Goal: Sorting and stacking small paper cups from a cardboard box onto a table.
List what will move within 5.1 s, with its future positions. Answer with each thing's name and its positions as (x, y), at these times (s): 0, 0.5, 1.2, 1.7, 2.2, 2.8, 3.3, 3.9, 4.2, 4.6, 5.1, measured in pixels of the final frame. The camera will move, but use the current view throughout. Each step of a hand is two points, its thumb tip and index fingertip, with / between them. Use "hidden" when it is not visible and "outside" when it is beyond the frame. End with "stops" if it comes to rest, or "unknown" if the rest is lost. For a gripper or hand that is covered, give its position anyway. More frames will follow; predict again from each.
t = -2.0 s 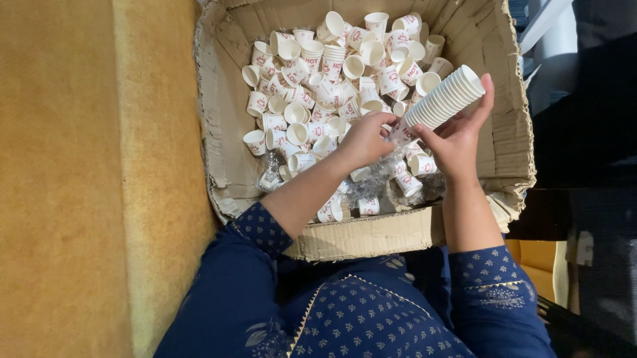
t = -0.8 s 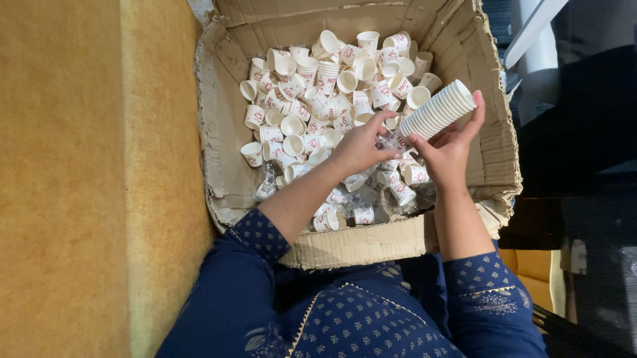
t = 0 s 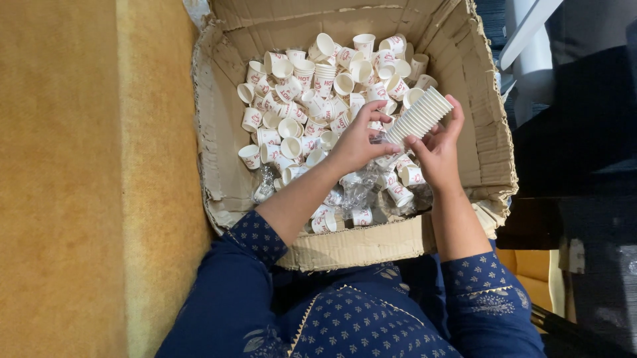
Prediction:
stack of white paper cups: (415, 120) (389, 129) (393, 136) (380, 141) (385, 157) (381, 153) (383, 146) (378, 153) (368, 171) (381, 173) (379, 192)
clear plastic sleeve: (378, 159) (369, 158) (369, 152) (371, 149) (383, 159) (383, 155) (391, 143) (387, 148) (374, 164) (385, 166) (379, 190)
left hand: (397, 152)/(384, 103) (397, 150)/(383, 100) (386, 163)/(377, 135) (391, 163)/(384, 128) (391, 180)/(395, 142) (392, 170)/(393, 142) (397, 166)/(393, 131) (390, 132)/(385, 126) (385, 126)/(380, 116) (402, 164)/(401, 138) (393, 156)/(387, 142)
right hand: (408, 138)/(450, 98) (408, 138)/(411, 112) (431, 122)/(426, 115) (397, 146)/(394, 122) (391, 153)/(389, 138) (396, 147)/(398, 139) (418, 136)/(423, 135) (421, 133)/(424, 130) (390, 153)/(404, 132) (416, 138)/(439, 125) (400, 151)/(409, 138)

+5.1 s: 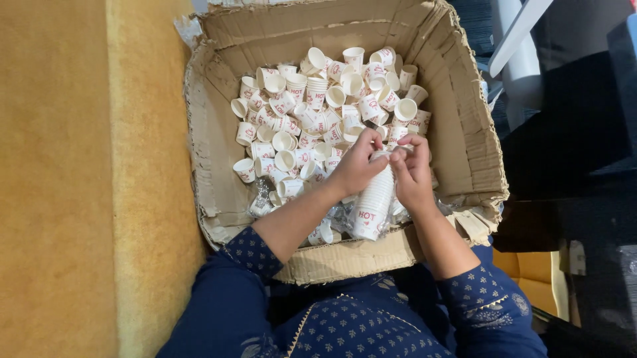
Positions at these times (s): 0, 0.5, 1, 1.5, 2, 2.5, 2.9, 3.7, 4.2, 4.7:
stack of white paper cups: (375, 196) (408, 189) (390, 162) (380, 158) (535, 235) outside outside outside stops
clear plastic sleeve: (375, 194) (408, 189) (392, 162) (382, 159) (537, 236) outside outside outside stops
left hand: (388, 160)/(381, 147) (401, 211)/(430, 172) (404, 189)/(407, 152) (391, 186)/(384, 144) (501, 267)/(536, 216) outside outside outside outside outside
right hand: (394, 155)/(402, 142) (426, 151)/(434, 139) (419, 150)/(406, 139) (404, 162)/(410, 150) (520, 307)/(530, 296) outside outside outside outside outside

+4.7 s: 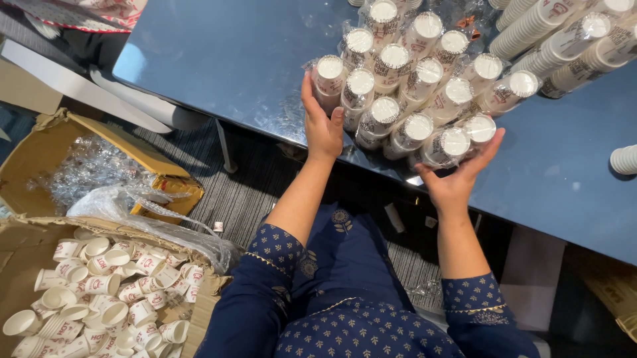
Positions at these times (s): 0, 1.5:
left hand: (339, 109)/(305, 74) outside
right hand: (415, 168)/(501, 136) (72, 340)/(65, 332)

